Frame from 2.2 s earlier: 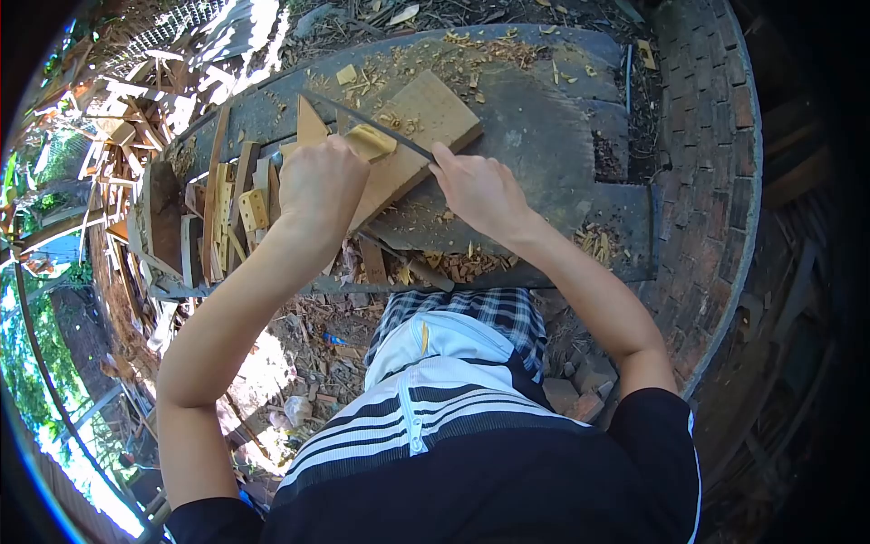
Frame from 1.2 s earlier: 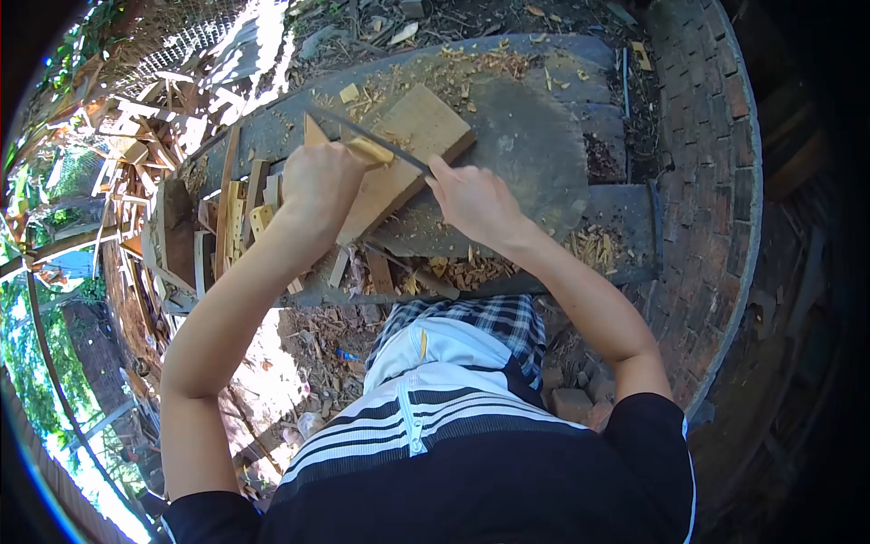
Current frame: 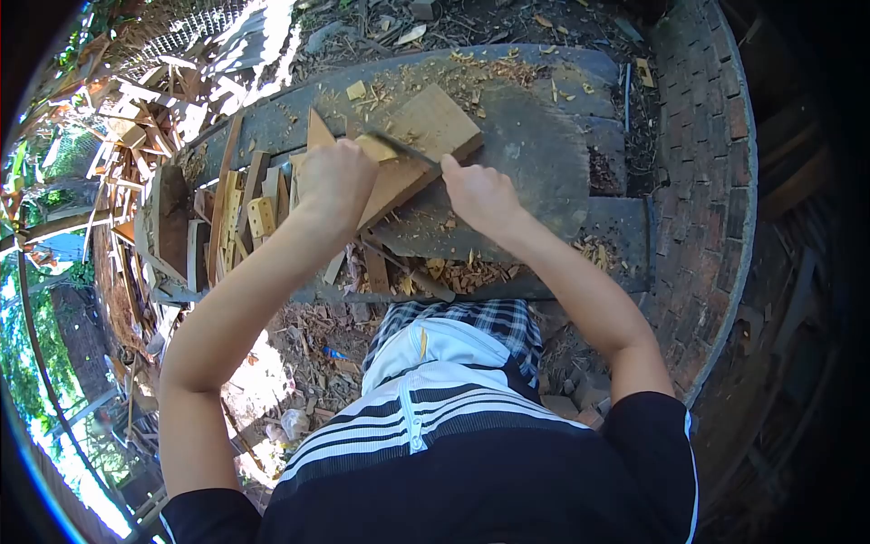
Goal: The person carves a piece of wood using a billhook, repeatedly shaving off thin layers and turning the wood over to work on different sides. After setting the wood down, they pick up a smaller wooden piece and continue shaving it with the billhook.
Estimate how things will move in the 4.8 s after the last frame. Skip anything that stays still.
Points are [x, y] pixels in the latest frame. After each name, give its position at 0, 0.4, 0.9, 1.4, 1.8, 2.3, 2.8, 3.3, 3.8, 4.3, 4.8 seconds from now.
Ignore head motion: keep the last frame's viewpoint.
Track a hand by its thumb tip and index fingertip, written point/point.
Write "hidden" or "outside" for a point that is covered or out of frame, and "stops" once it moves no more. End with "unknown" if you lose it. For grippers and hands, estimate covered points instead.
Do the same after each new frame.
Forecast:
curved billhook: [412, 154] [389, 128] [399, 136] [410, 153] [396, 124] [393, 135] [402, 145] [423, 144] [438, 132] stops
flat yellowish wood piece: [374, 151] [374, 148] [377, 145] [374, 149] [377, 145] [375, 145] [371, 150] [359, 179] [354, 192] [357, 197] [380, 203]
left hand: [341, 172]/[342, 168] [337, 179]/[339, 173] [342, 170]/[341, 169] [343, 168]/[342, 166] [344, 166]/[342, 168] [339, 165]/[340, 164] [340, 175]/[337, 171] [353, 225]/[329, 185] [352, 230]/[332, 190] [354, 234]/[337, 196] [351, 245]/[366, 212]
right hand: [447, 178]/[456, 170] [430, 164]/[438, 153] [438, 166]/[442, 154] [446, 179]/[453, 171] [433, 161]/[442, 150] [431, 169]/[441, 161] [433, 170]/[444, 165] [455, 179]/[466, 192] [479, 188]/[488, 192] [478, 189]/[486, 184] [480, 191]/[487, 184]

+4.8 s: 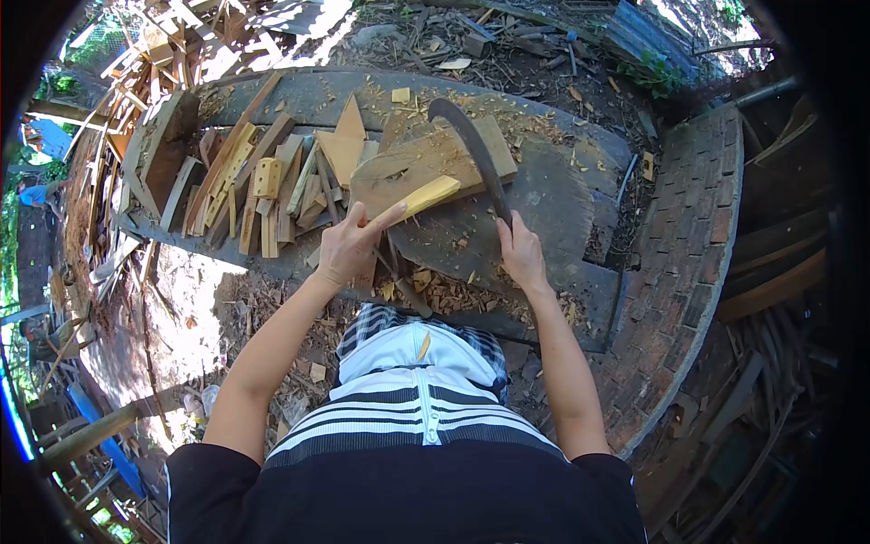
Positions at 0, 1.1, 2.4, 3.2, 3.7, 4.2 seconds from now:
curved billhook: [485, 163] [453, 137] [451, 138] [441, 164] stops
flat yellowish wood piece: [415, 203] [419, 158] [417, 160] [421, 165] stops
left hand: [370, 232]/[403, 205] [411, 167]/[379, 153] [409, 179]/[387, 159] [402, 181]/[399, 174] [418, 182]/[397, 176] [414, 182]/[388, 167]
right hand: [502, 222]/[506, 219] [472, 187]/[482, 184] [469, 179]/[477, 171] [463, 209]/[473, 199] stops

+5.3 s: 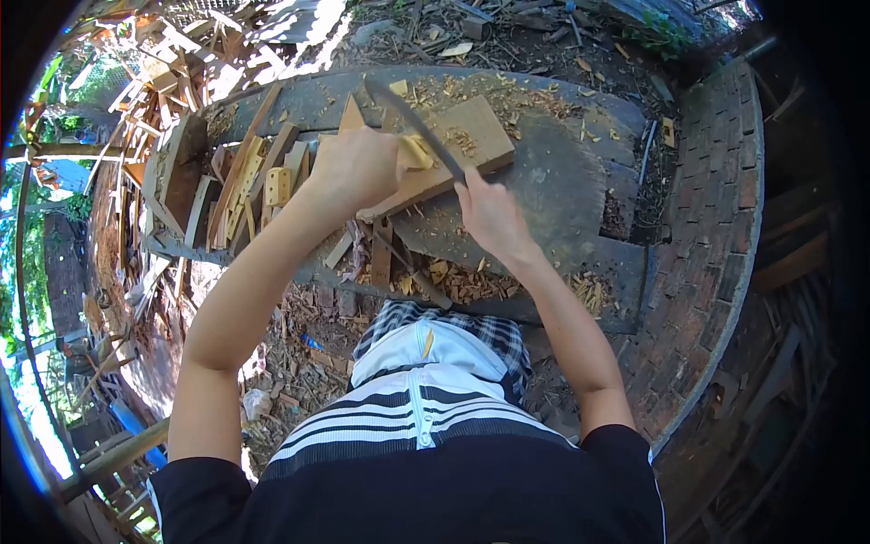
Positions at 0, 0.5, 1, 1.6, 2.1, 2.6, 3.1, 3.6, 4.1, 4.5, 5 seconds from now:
curved billhook: [436, 147] [437, 150] [435, 153] [428, 125] [426, 126] [431, 133] [436, 129] [430, 153] [429, 127] [416, 79] [429, 96]
flat yellowish wood piece: [409, 155] [408, 156] [406, 156] [402, 157] [400, 158] [404, 157] [406, 157] [398, 161] [389, 147] [391, 139] [399, 140]
left hand: [403, 167]/[373, 161] [402, 169]/[374, 162] [398, 172]/[371, 166] [393, 177]/[368, 172] [394, 179]/[369, 171] [396, 176]/[370, 173] [397, 173]/[372, 170] [386, 180]/[367, 170] [387, 158]/[365, 151] [387, 150]/[360, 148] [379, 157]/[372, 149]
right hand: [462, 189]/[471, 186] [466, 182]/[476, 181] [462, 191]/[472, 190] [457, 168]/[465, 158] [456, 166]/[468, 161] [458, 176]/[472, 176] [458, 173]/[473, 169] [461, 193]/[472, 192] [459, 168]/[471, 174] [442, 134]/[455, 131] [455, 156]/[468, 153]

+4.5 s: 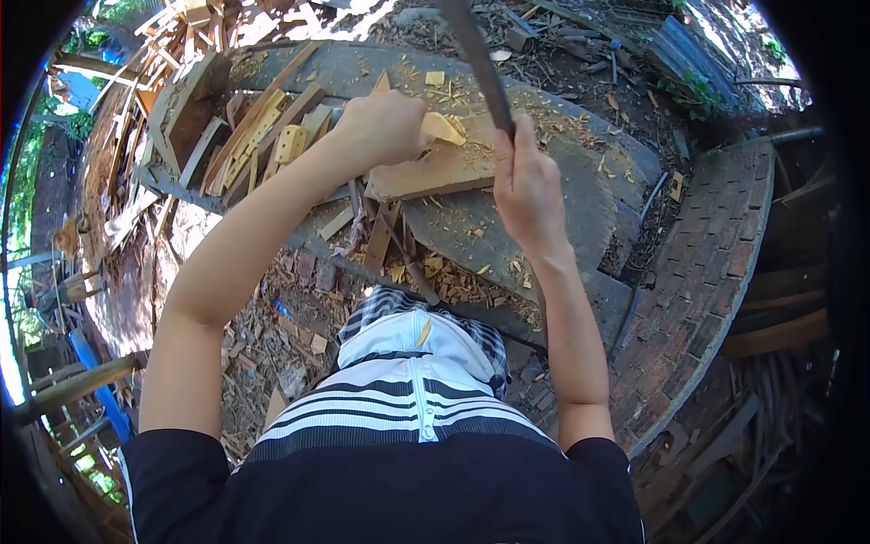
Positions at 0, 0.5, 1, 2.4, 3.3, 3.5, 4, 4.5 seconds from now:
curved billhook: [487, 79] [487, 98] [483, 126] [470, 145] [476, 154] [497, 120] [497, 123] [488, 120]
flat yellowish wood piece: [436, 128] [445, 132] stops
left hand: [430, 138]/[402, 128] [421, 142]/[415, 132] [436, 150]/[413, 137] [435, 154]/[414, 146] [445, 144]/[431, 129] [427, 138]/[430, 135] [443, 143]/[424, 131] [436, 147]/[414, 137]
right hand: [497, 139]/[508, 139] [496, 162]/[507, 162] [494, 175]/[505, 174] [487, 194]/[498, 190] [492, 201]/[502, 193] [502, 181]/[516, 169] [499, 186]/[509, 175] [500, 179]/[510, 168]

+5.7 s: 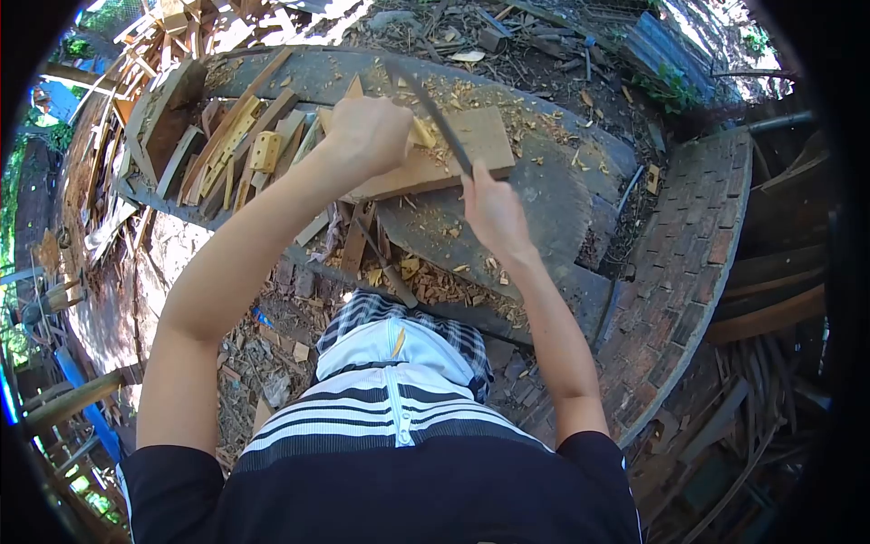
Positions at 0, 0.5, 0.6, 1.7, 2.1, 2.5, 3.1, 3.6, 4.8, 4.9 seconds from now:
curved billhook: [449, 136] [446, 144] [448, 144] [469, 139] [476, 137] [477, 137] [478, 142] [450, 141] [421, 119] [417, 88]
flat yellowish wood piece: [419, 133] [397, 140] [386, 150] [393, 168] [392, 167] [402, 163] [371, 159] [382, 130] stops
left hand: [410, 142]/[385, 131] [382, 160]/[369, 143] [373, 176]/[361, 151] [409, 175]/[404, 143] [401, 172]/[411, 139] [415, 172]/[419, 149] [370, 172]/[384, 142] [360, 134]/[338, 127] [364, 125]/[343, 129] [368, 125]/[346, 130]

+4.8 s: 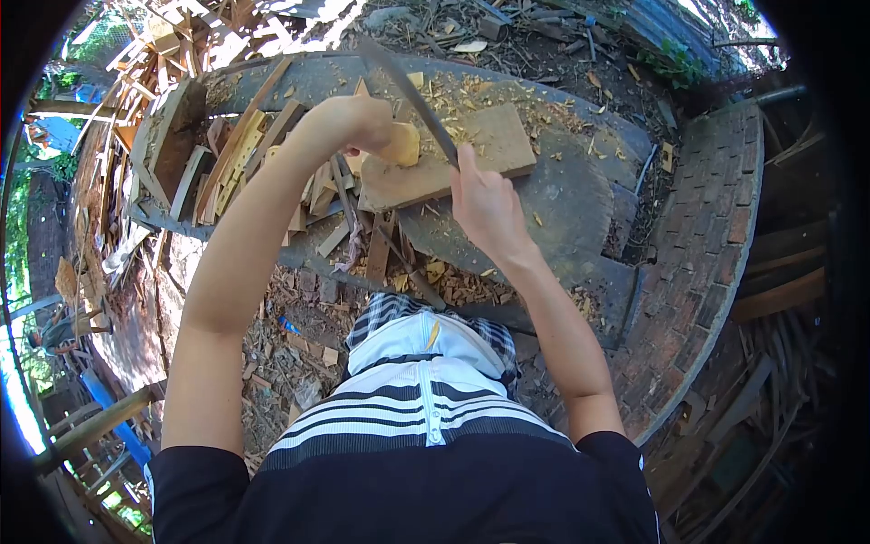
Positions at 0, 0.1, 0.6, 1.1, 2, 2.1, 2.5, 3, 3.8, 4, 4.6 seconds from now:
curved billhook: [436, 128] [430, 97] [432, 145] [423, 139] [433, 153] [444, 148] [457, 148] [451, 151] [437, 104] [450, 147] [448, 140]
flat yellowish wood piece: [396, 143] [396, 143] [384, 147] [383, 151] [383, 165] [386, 167] [401, 161] [403, 129] [407, 129] [407, 127] [414, 130]
left hand: [378, 139]/[357, 144] [383, 139]/[359, 145] [371, 170]/[358, 158] [368, 162]/[355, 143] [365, 190]/[359, 158] [365, 201]/[359, 168] [381, 197]/[374, 156] [390, 136]/[378, 118] [393, 133]/[376, 131] [396, 129]/[374, 124] [400, 136]/[378, 137]
right hand: [457, 178]/[465, 165] [449, 169]/[461, 154] [455, 193]/[466, 187] [447, 187]/[455, 179] [456, 196]/[465, 191] [462, 196]/[472, 190] [480, 196]/[489, 190] [479, 194]/[483, 184] [460, 169]/[468, 157] [477, 185]/[481, 179] [473, 182]/[480, 172]

